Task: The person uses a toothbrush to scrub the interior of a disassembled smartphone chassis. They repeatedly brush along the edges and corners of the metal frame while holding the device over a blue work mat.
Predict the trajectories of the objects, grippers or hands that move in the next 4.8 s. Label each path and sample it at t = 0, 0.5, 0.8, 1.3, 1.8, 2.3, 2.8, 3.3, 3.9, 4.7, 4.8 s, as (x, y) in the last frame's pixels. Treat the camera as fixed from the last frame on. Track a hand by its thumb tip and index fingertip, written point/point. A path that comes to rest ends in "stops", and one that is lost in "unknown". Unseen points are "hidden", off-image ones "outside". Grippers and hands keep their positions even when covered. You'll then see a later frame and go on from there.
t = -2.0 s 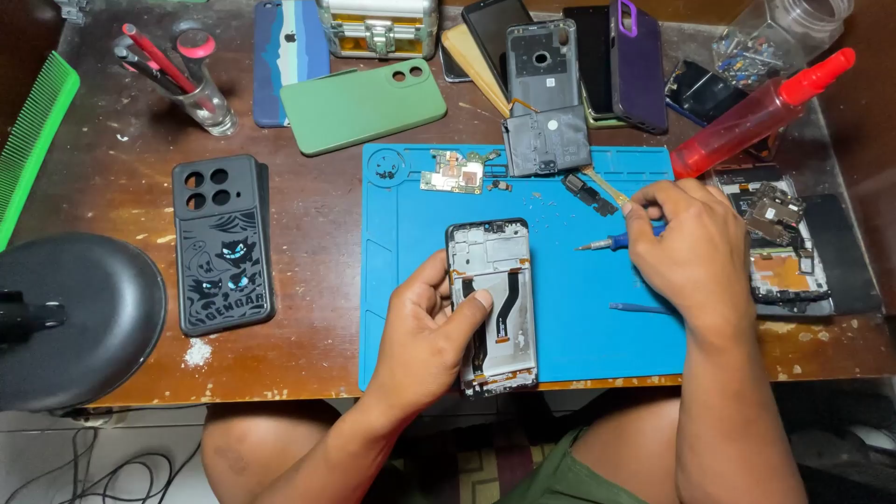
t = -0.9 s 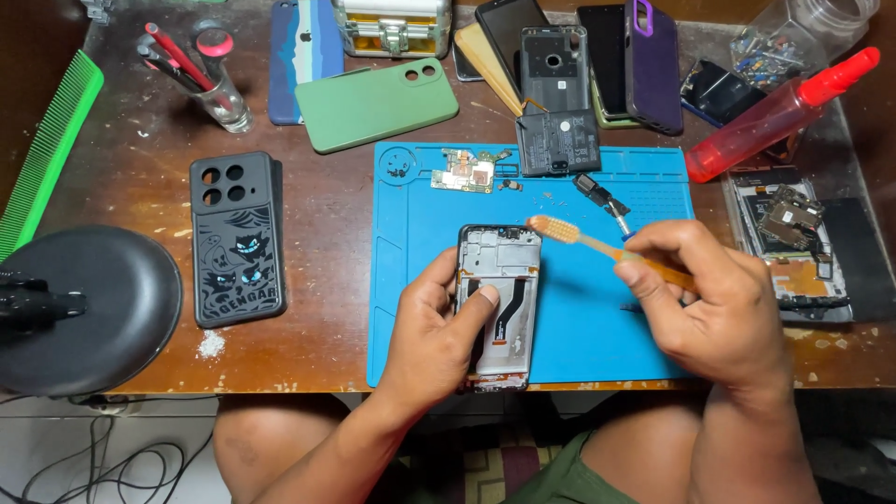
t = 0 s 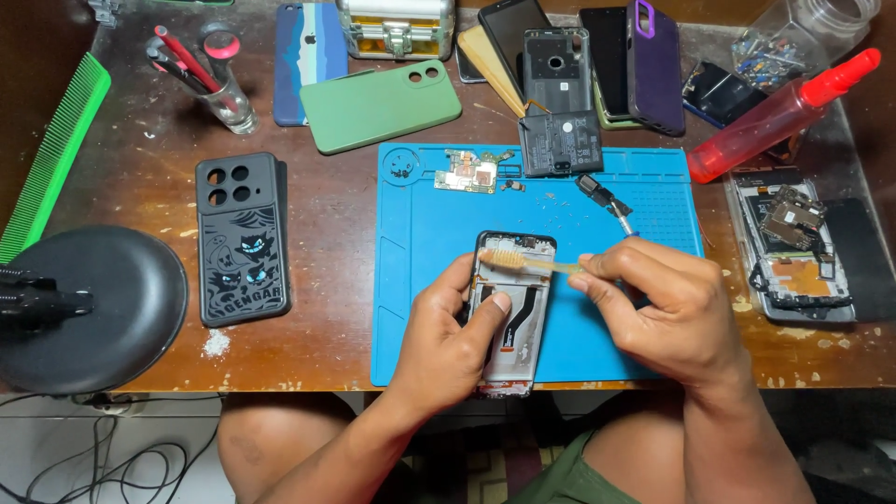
orange toothbrush: (563, 267) (685, 205) (751, 189) (707, 232) (671, 246) (612, 237) (557, 263) stops
left hand: (505, 291)/(522, 262) (498, 288)/(510, 256) (500, 289)/(511, 258) (500, 288)/(511, 256) (499, 287)/(510, 255) (499, 287)/(509, 257) (500, 288)/(508, 245) (501, 289)/(511, 258) (502, 290)/(514, 264) (506, 291)/(519, 264) (505, 290)/(519, 258)
right hand: (577, 275)/(591, 284) (690, 215)/(698, 208) (771, 197)/(738, 237) (646, 243)/(663, 244) (654, 242)/(631, 239) (635, 251)/(618, 237) (604, 276)/(592, 280) (603, 283)/(585, 291) (612, 275)/(587, 281) (606, 288)/(585, 292) (609, 283)/(590, 289)

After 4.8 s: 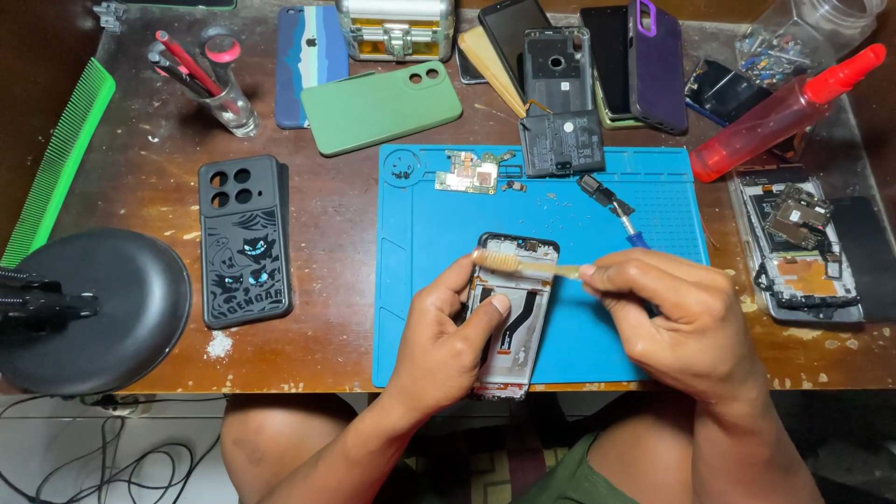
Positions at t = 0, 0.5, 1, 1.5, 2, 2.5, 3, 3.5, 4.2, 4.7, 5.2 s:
disassembled smartphone chassis: (510, 316) (512, 318) (510, 317) (509, 313) (509, 317) (508, 319) (504, 308) (502, 305) stops
left hand: (505, 292)/(520, 259) (508, 294)/(522, 269) (506, 294)/(521, 268) (504, 293)/(520, 263) (504, 295)/(519, 265) (502, 293)/(511, 253) (503, 290)/(505, 250) (501, 288)/(501, 249) (499, 288)/(501, 256) (497, 286)/(494, 254) (498, 287)/(492, 250)
right hand: (610, 284)/(592, 290) (617, 278)/(605, 288) (608, 267)/(607, 279) (616, 282)/(599, 293) (598, 287)/(594, 299) (598, 281)/(594, 287) (594, 269)/(590, 276) (599, 272)/(586, 279) (581, 292)/(579, 297) (589, 287)/(586, 295) (599, 273)/(593, 283)

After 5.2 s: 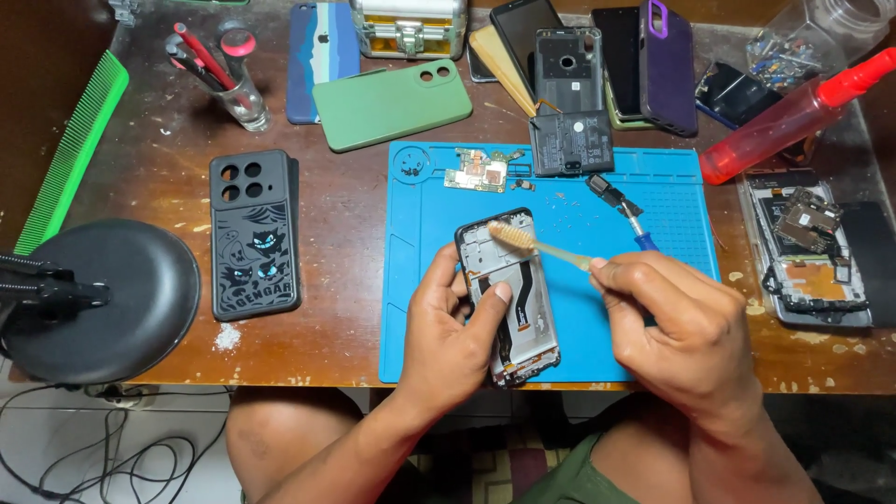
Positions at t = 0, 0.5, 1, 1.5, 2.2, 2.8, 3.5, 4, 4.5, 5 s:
orange toothbrush: (571, 258) (574, 258) (572, 258) (556, 279) (570, 260) (561, 280) (589, 251) (592, 248) (575, 265) (575, 267)
left hand: (506, 284)/(500, 248) (506, 285)/(501, 246) (506, 284)/(502, 246) (505, 286)/(504, 251) (503, 287)/(493, 265) stops
right hand: (607, 273)/(601, 283) (613, 272)/(608, 285) (608, 273)/(602, 283) (597, 296)/(589, 304) (606, 277)/(598, 285) (601, 296)/(592, 304) (623, 267)/(617, 276) (625, 264)/(621, 271) (603, 281)/(603, 286) (603, 284)/(602, 286)

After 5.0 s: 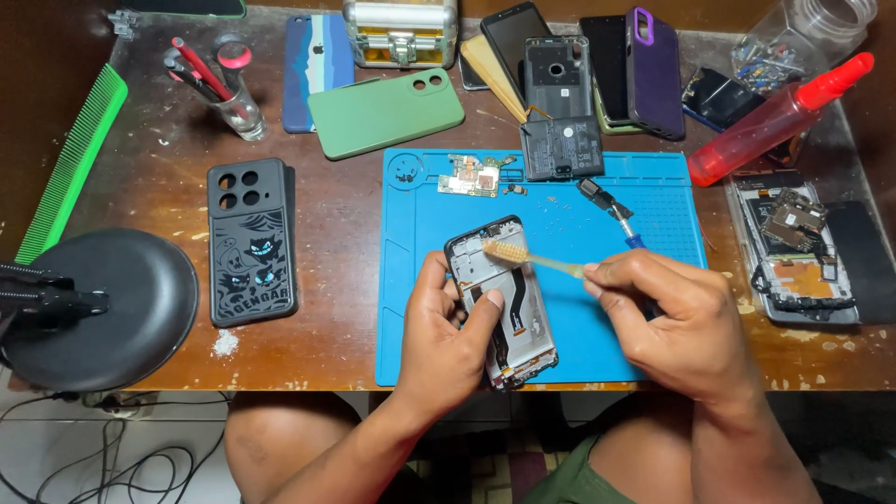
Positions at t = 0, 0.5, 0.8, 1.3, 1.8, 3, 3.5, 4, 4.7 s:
disassembled smartphone chassis: (501, 302) (502, 303) (510, 301) (513, 301) (522, 287) (524, 281) stops
orange toothbrush: (566, 267) (532, 286) (539, 281) (536, 284) (547, 264) (542, 282) (559, 257) (551, 265) (561, 259)
left hand: (497, 289)/(488, 271) (497, 292)/(487, 274) (503, 293)/(484, 275) (505, 296)/(473, 255) (491, 286)/(476, 222) (501, 292)/(499, 255) (501, 291)/(496, 240) stops
right hand: (593, 284)/(592, 285) (564, 303)/(564, 310) (578, 296)/(572, 307) (577, 301)/(567, 305) (588, 282)/(577, 290) (587, 300)/(565, 308) (603, 279)/(585, 282) (582, 278)/(583, 293) (594, 277)/(588, 286)

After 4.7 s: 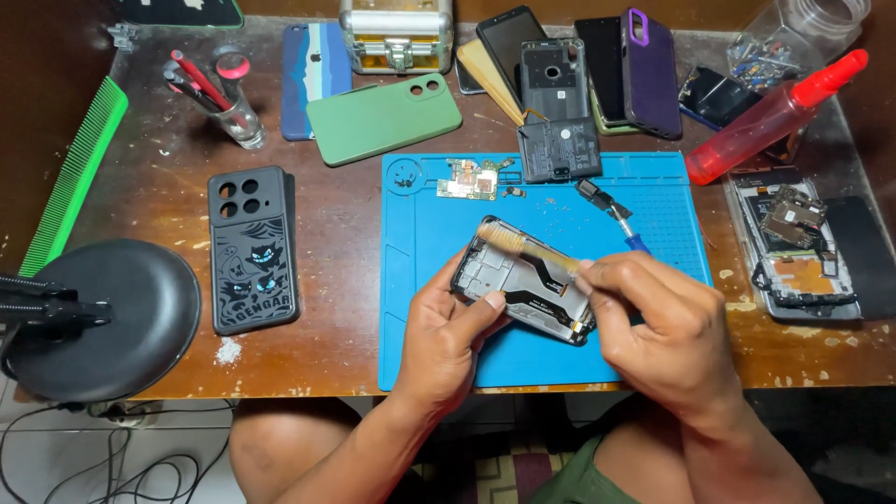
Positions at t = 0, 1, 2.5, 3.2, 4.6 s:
disassembled smartphone chassis: (526, 281) (523, 274) (518, 268) (522, 265) (514, 261)
orange toothbrush: (560, 259) (575, 280) (577, 278) (539, 301) (582, 240)
left hand: (502, 294)/(492, 238) (499, 292)/(483, 233) (494, 292)/(480, 232) (503, 304)/(487, 235) (475, 312)/(493, 223)
right hand: (593, 276)/(588, 286) (610, 295)/(602, 303) (620, 292)/(609, 303) (576, 311)/(568, 320) (613, 259)/(612, 263)

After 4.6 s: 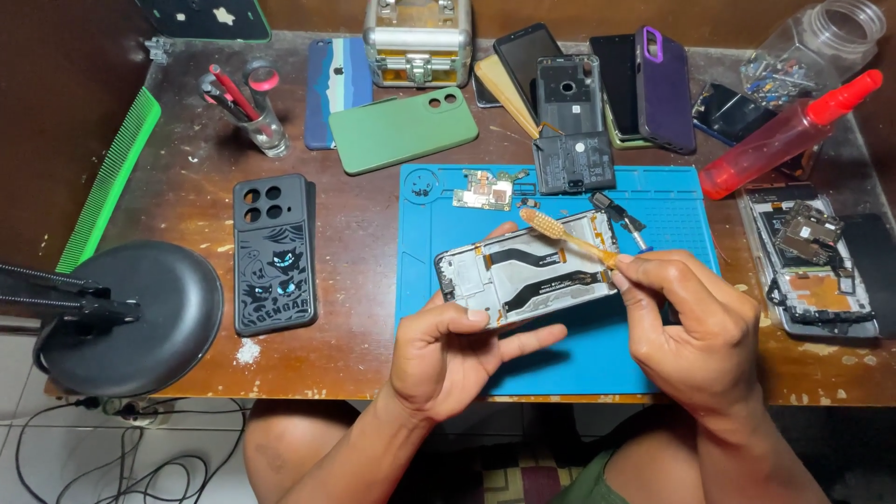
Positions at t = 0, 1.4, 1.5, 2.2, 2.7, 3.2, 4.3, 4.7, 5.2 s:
disassembled smartphone chassis: (528, 270) (510, 261) (512, 262) (520, 262) (516, 258) (514, 261) (521, 266) stops
orange toothbrush: (595, 251) (562, 274) (545, 285) (601, 244) (519, 314) (537, 298) (590, 260) (567, 288) (602, 249)
left hand: (489, 319)/(508, 233) (420, 262)/(484, 221) (421, 262)/(485, 221) (443, 278)/(486, 223) (416, 258)/(485, 218) (412, 260)/(492, 221) (438, 265)/(500, 228) (444, 267)/(501, 233) (447, 268)/(499, 233)
right hand: (625, 270)/(624, 274) (600, 297)/(582, 298) (588, 301)/(569, 305) (636, 266)/(627, 276) (568, 329)/(546, 328) (580, 318)/(559, 316) (624, 281)/(618, 291) (604, 306)/(590, 309) (639, 272)/(630, 280)

